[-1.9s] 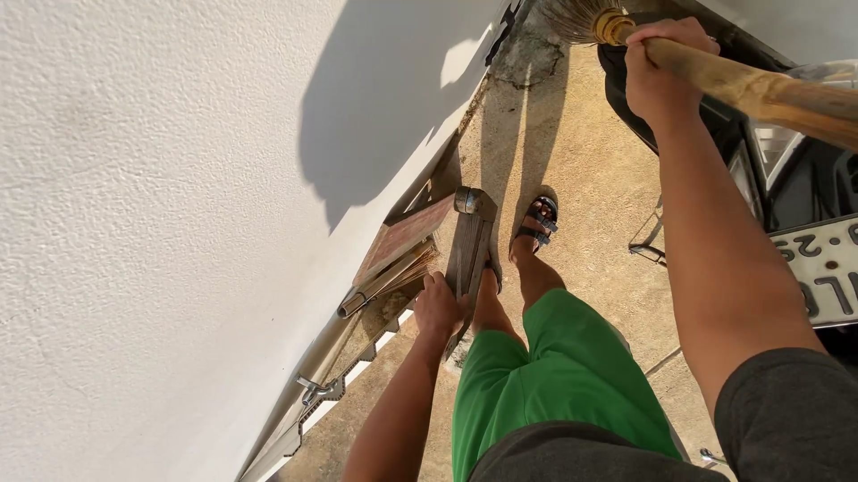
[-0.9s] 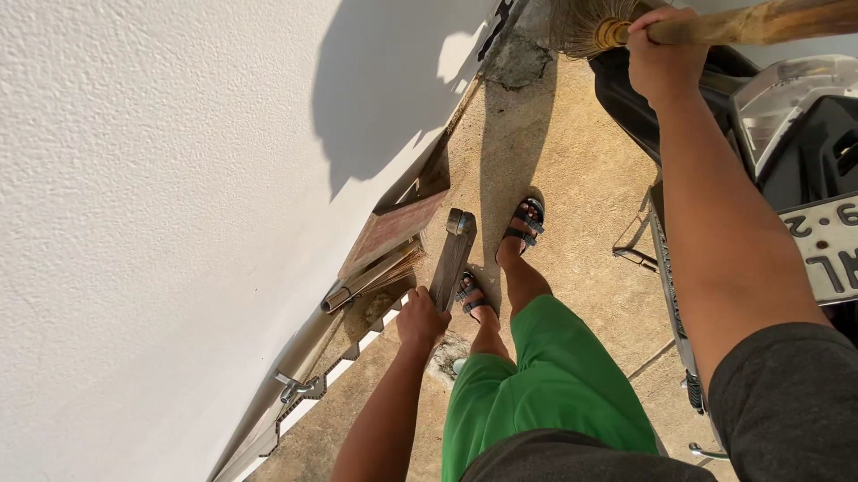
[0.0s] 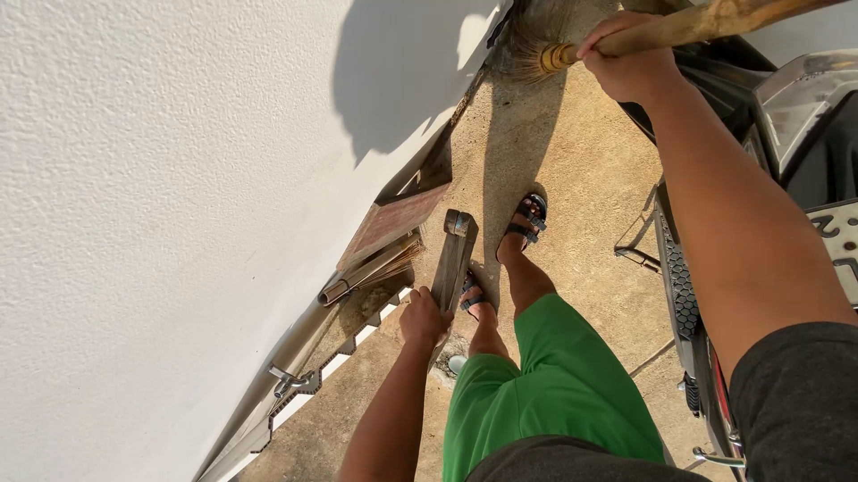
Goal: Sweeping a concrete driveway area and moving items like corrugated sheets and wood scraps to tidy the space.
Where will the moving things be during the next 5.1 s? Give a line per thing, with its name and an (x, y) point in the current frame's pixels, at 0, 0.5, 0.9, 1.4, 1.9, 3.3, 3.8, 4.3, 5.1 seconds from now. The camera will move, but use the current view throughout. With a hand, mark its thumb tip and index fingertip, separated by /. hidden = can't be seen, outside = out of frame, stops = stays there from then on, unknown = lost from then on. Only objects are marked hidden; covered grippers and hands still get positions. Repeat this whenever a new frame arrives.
long bamboo-handled broom: (593, 50) (595, 75) (611, 166) (586, 289) (556, 409) outside outside outside (547, 461)
grey wooden frame: (450, 268) (442, 278) (437, 293) (431, 344) (414, 432) (178, 465) (190, 458) stops
left hand: (451, 314)/(424, 298) (442, 323)/(416, 307) (435, 337)/(411, 319) (428, 385)/(406, 366) (419, 465)/(397, 454) (212, 474)/(220, 462) (253, 455)/(260, 448) (339, 461)/(337, 449) (365, 261)/(348, 236)
right hand: (594, 49)/(597, 54) (588, 88)/(588, 97) (612, 176)/(609, 180) (586, 297)/(583, 300) (545, 409)/(546, 410) outside outside outside (539, 465)/(537, 460)

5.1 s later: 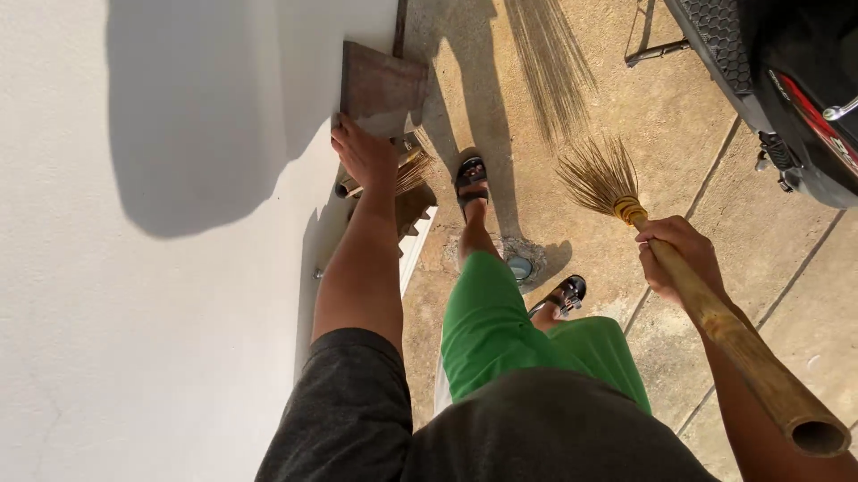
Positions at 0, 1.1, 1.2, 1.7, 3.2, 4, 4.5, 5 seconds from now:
long bamboo-handled broom: (652, 237) (635, 365) (621, 385) (539, 399) (590, 423) (651, 303) (616, 268) (632, 282)
reddish wooden board: (381, 91) (474, 333) (463, 399) outside (281, 480) stops
short stick broom and pole bundle: (399, 171) (399, 171) (399, 171) (399, 171) (399, 171) (399, 171) (377, 187) (398, 200)
left hand: (369, 144)/(341, 122) (457, 389)/(451, 385) (447, 452)/(443, 442) outside (413, 416)/(410, 409) (392, 196)/(363, 210) (359, 176)/(361, 190) (397, 194)/(380, 197)
right hand: (645, 246)/(640, 242) (623, 365)/(622, 364) (610, 384)/(609, 383) (534, 404)/(539, 401) (580, 427)/(579, 421) (641, 309)/(640, 307) (610, 273)/(609, 266) (624, 282)/(623, 279)

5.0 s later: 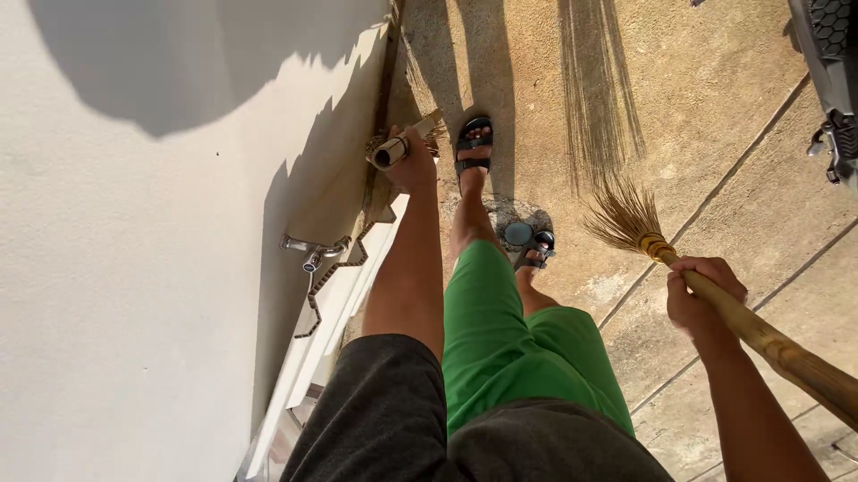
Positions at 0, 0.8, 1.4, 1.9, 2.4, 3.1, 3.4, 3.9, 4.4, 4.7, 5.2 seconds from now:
long bamboo-handled broom: (686, 274) (639, 336) (498, 398) (511, 440) (503, 438) (537, 399) (545, 406) (548, 450) (529, 458) (526, 475) outside
short stick broom and pole bundle: (406, 141) (407, 444) (257, 418) (248, 386) (268, 396) stops
white corrugated metal sheet: (328, 308) (328, 308) (328, 308) (328, 308) (328, 308) (392, 322) (409, 419) outside outside outside outside
left hand: (407, 134)/(385, 134) outside outside/(302, 480) (295, 452)/(292, 429) (260, 458)/(267, 441) (351, 433)/(349, 427) outside outside outside outside outside
right hand: (675, 272)/(675, 269) (631, 339)/(633, 338) (496, 399)/(503, 402) (510, 441)/(516, 442) (496, 437)/(502, 437) (524, 402)/(526, 398) (536, 409)/(541, 403) (545, 450)/(546, 447) (526, 460)/(529, 454) (519, 477)/(529, 471) outside

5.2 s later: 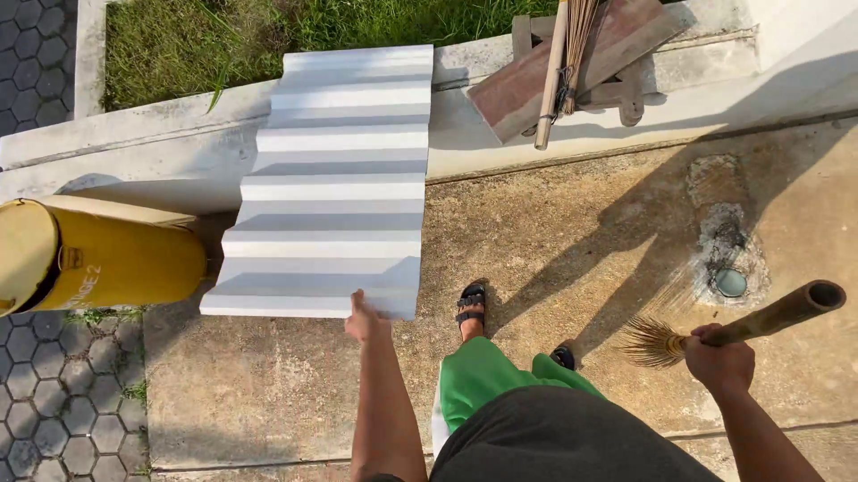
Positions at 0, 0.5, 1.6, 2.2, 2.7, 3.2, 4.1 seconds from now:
long bamboo-handled broom: (706, 339) (698, 356) (846, 385) outside outside outside outside
white corrugated metal sheet: (335, 185) (356, 129) (772, 25) stops
left hand: (355, 294)/(362, 298) (411, 239)/(411, 250) (517, 240)/(503, 241) (744, 177)/(727, 167) outside outside outside
right hand: (692, 338)/(693, 338) (687, 350)/(688, 357) (831, 367)/(825, 369) outside outside outside outside

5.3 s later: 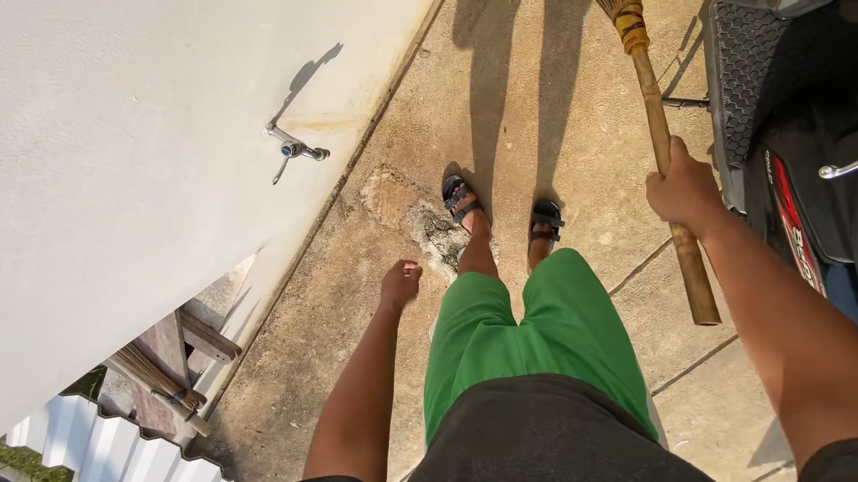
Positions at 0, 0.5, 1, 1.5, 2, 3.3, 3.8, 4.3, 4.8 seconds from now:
long bamboo-handled broom: (652, 96) (591, 223) (524, 224) (577, 41) (558, 174) (555, 323) (481, 392) (392, 305) (452, 267)
left hand: (418, 266)/(412, 264) (447, 313)/(443, 311) (471, 345)/(466, 343) (423, 306)/(419, 305) (355, 286)/(352, 285) (426, 386)/(421, 380) (385, 418)/(383, 416) (372, 419)/(372, 414) (373, 427)/(374, 424)
right hand: (650, 175)/(676, 134) (649, 283)/(631, 229) (574, 266)/(556, 225) (583, 131)/(600, 71) (585, 260)/(597, 206) (591, 391)/(590, 352) (522, 460)/(522, 421) (425, 343)/(421, 310) (485, 324)/(480, 282)

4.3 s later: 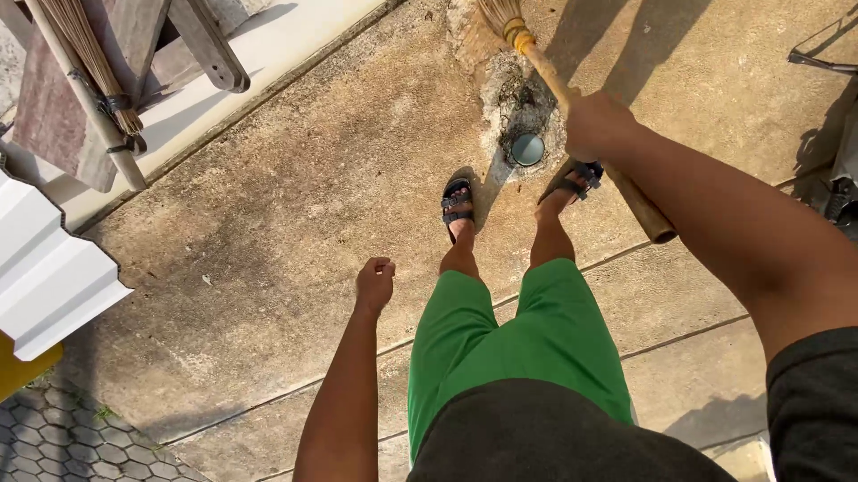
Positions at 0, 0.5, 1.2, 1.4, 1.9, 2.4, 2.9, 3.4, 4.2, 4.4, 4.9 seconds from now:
long bamboo-handled broom: (556, 83) (735, 18) (713, 102) (531, 216) (618, 185) (695, 88) (546, 227) outside outside outside outside
left hand: (393, 265)/(389, 263) (385, 279)/(381, 279) (386, 265)/(384, 264) (375, 279)/(371, 278) (393, 246)/(389, 241) (378, 271)/(372, 270) (394, 252)/(390, 251) (410, 226)/(405, 228) (535, 130)/(525, 132) (517, 158)/(506, 165) (534, 104)/(524, 108)
right hand: (580, 150)/(588, 108) (716, 129)/(754, 60) (686, 190)/(704, 165) (565, 281)/(564, 252) (607, 258)/(614, 240) (658, 168)/(694, 128) (611, 311)/(595, 246) outside outside outside outside

